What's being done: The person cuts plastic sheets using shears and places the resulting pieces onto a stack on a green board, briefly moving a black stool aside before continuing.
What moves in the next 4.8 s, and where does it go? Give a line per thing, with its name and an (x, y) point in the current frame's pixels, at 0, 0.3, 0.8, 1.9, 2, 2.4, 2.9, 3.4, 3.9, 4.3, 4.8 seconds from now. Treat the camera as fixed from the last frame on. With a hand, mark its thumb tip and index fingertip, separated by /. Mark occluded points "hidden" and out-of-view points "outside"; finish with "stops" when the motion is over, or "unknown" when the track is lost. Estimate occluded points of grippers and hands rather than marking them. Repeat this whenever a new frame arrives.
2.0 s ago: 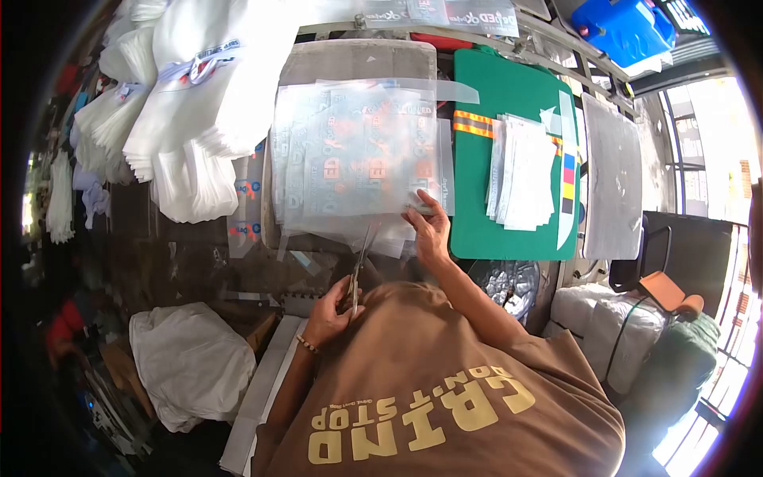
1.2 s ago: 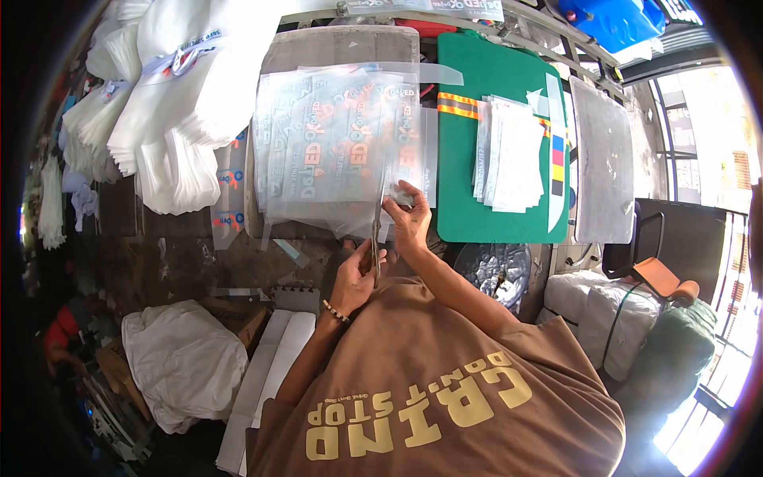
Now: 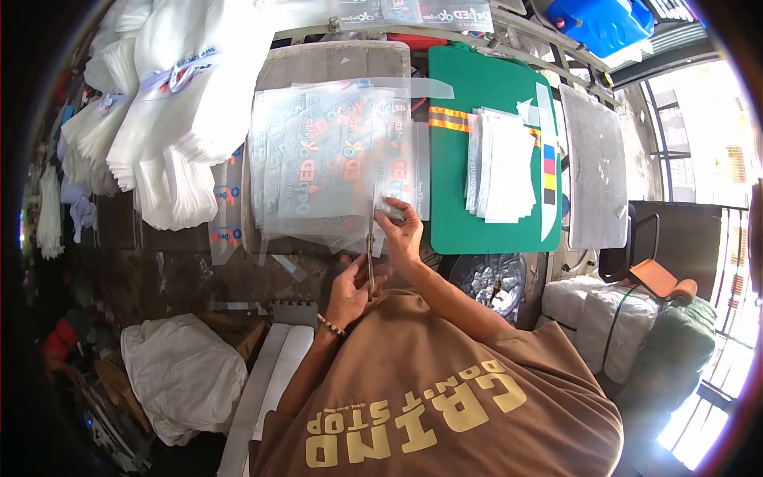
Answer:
metal shears: (370, 256) (370, 245) (376, 230) (374, 171) (372, 160) (378, 180) (380, 189) (305, 287) (327, 275) (346, 253) (345, 256)
translucent printed plastic sheet: (346, 155) (344, 158) (347, 163) (342, 155) (336, 156) (338, 165) (338, 165) (340, 176) (343, 154) (337, 166) (335, 165)
printed plastic strip: hidden hidden hidden hidden (396, 180) (501, 173) (503, 166) stops
left hand: (379, 274)/(370, 250) (379, 264)/(373, 242) (384, 250)/(376, 229) (386, 183)/(372, 169) (385, 177)/(371, 164) (388, 200)/(378, 183) (383, 210)/(380, 189) (313, 306)/(302, 272) (332, 309)/(320, 281) (351, 277)/(341, 250) (354, 276)/(344, 250)
right hand: (377, 211)/(386, 199) (379, 215)/(385, 204) (386, 217)/(388, 206) (395, 232)/(397, 213) (402, 237)/(405, 213) (490, 206)/(508, 188) (411, 190)/(385, 193) (355, 204)/(360, 183) (370, 195)/(380, 175) (362, 209)/(372, 190) (361, 211)/(373, 192)

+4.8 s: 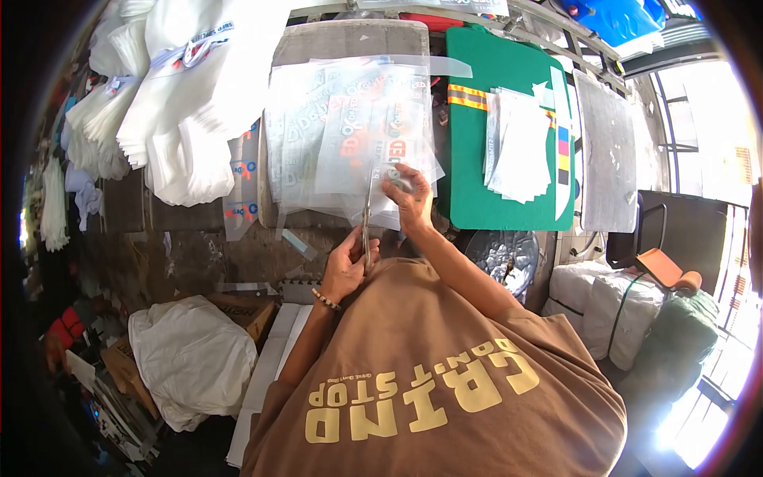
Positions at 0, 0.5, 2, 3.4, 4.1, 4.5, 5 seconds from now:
metal shears: (366, 229) (368, 216) (375, 158) (300, 145) (301, 149) (310, 142) (351, 155)
translucent printed plastic sheet: (358, 137) (362, 141) (349, 136) (361, 124) (395, 109) (591, 136) (521, 145)
printed plastic strip: hidden hidden (405, 144) (526, 148) (526, 148) hidden hidden
left hand: (375, 248)/(365, 223) (377, 237)/(369, 213) (384, 173)/(381, 162) (307, 173)/(296, 152) (307, 170)/(301, 151) (322, 169)/(311, 152) (356, 184)/(351, 168)
right hand: (384, 183)/(395, 165) (384, 185)/(395, 168) (402, 200)/(408, 184) (329, 172)/(371, 129) (409, 142)/(402, 121) (559, 164)/(575, 136) (527, 180)/(532, 170)

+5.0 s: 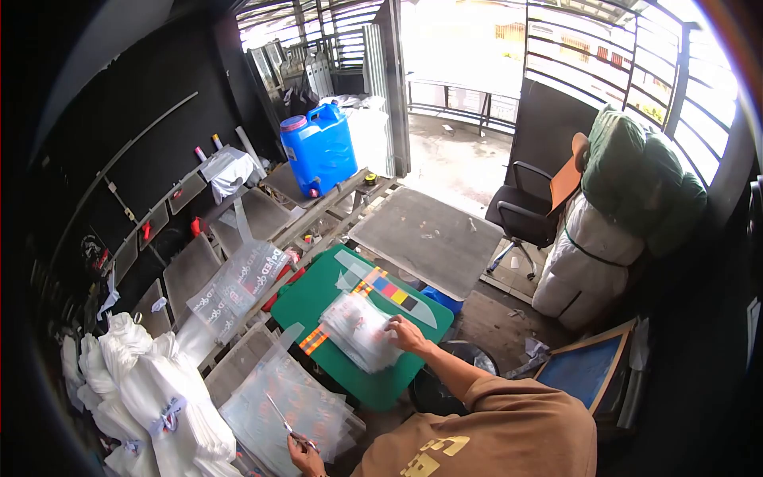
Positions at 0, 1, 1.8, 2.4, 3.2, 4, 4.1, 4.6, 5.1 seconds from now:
metal shears: (290, 429) (304, 433) (285, 437) (275, 438) (268, 435) stops
left hand: (307, 441)/(297, 435) (328, 447)/(304, 440) (297, 454)/(278, 440) (290, 457)/(272, 443) (286, 450)/(267, 442) stops
right hand: (390, 338)/(385, 329) (318, 432)/(306, 404) (318, 406)/(319, 379) (331, 403)/(337, 397) (326, 417)/(323, 408) stops

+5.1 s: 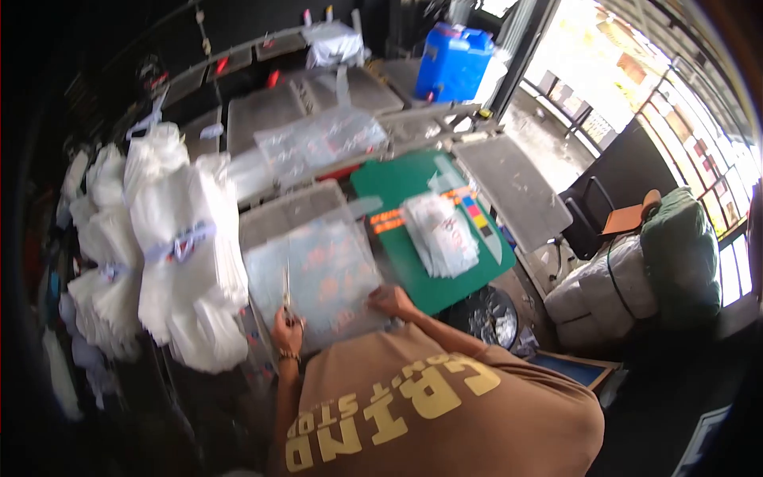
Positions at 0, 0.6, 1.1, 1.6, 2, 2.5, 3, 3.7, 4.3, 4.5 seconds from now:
metal shears: (287, 298) (287, 299) (286, 300) (285, 299) (286, 299) (301, 299) (309, 315) (310, 333) (319, 348) (322, 354)
translucent printed plastic sheet: (328, 277) (327, 282) (329, 284) (328, 283) (331, 282) (343, 281) (348, 281) (341, 276) stops
left hand: (303, 317)/(283, 304) (302, 316)/(282, 304) (301, 316)/(282, 304) (302, 315)/(282, 304) (301, 316)/(281, 305) (312, 319)/(295, 307) (322, 334)/(304, 320) (325, 354)/(306, 340) (327, 365)/(313, 349) (330, 371)/(318, 355)
right hand: (368, 300)/(372, 294) (367, 300)/(371, 295) (367, 299)/(372, 295) (370, 297)/(372, 295) (371, 288)/(366, 271) (385, 245)/(389, 246) (391, 276)/(402, 255) (400, 263)/(399, 258) (403, 286)/(391, 285) (385, 296)/(383, 292)

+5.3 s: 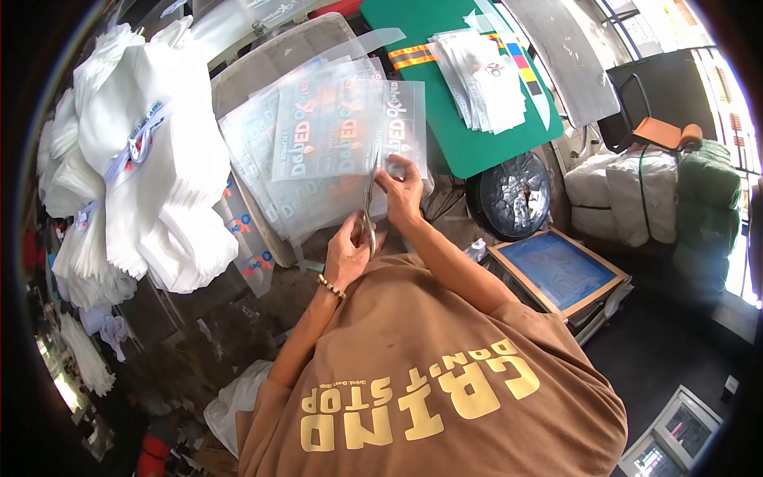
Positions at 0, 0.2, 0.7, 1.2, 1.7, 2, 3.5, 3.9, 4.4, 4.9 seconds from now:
metal shears: (367, 210) (370, 209) (371, 210) (373, 195) (371, 175) (368, 160) (370, 150) stops
translucent printed plastic sheet: (347, 131) (349, 130) (349, 128) (348, 132) (336, 138) (326, 137) (327, 126) stops
printed plastic strip: hidden hidden hidden hidden hidden (395, 130) (459, 110) (470, 100) (491, 92) (481, 78)
left hand: (378, 235)/(361, 209) (383, 230)/(371, 207) (384, 226)/(373, 204) (386, 211)/(376, 193) (384, 190)/(375, 176) (385, 175)/(372, 162) (381, 174)/(368, 155) stops
right hand: (377, 168)/(389, 156) (377, 168)/(390, 155) (378, 167)/(389, 155) (381, 173)/(388, 162) (383, 180)/(387, 168) (386, 183)/(387, 168) (471, 112)/(500, 95) (477, 93)/(490, 85) (498, 87)/(522, 83) (427, 84)/(424, 93)

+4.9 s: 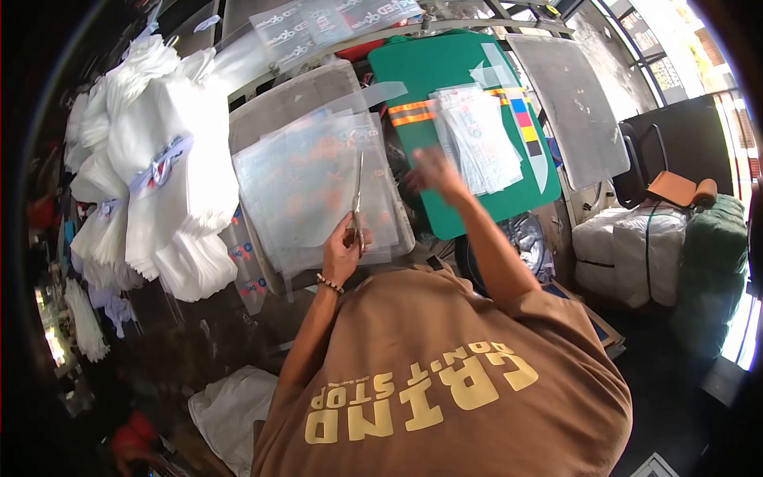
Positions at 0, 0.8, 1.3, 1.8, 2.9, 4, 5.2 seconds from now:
metal shears: (356, 209) (304, 293) (311, 278) (310, 280) (313, 267) (323, 225) (338, 207)
translucent printed plastic sheet: (320, 191) (307, 198) (310, 202) (308, 201) (311, 210) (306, 200) (311, 195)
printed plastic strip: hidden hidden hidden hidden hidden (349, 190) (473, 138)
left hand: (364, 231)/(352, 211) (309, 319)/(300, 294) (318, 297)/(309, 274) (317, 295)/(309, 269) (318, 284)/(312, 263) (329, 242)/(324, 222) (344, 227)/(335, 210)
right hand: (412, 150)/(414, 154) (329, 229)/(337, 206) (332, 236)/(340, 213) (331, 237)/(338, 215) (331, 239)/(336, 213) (345, 244)/(349, 218) (485, 164)/(490, 139)

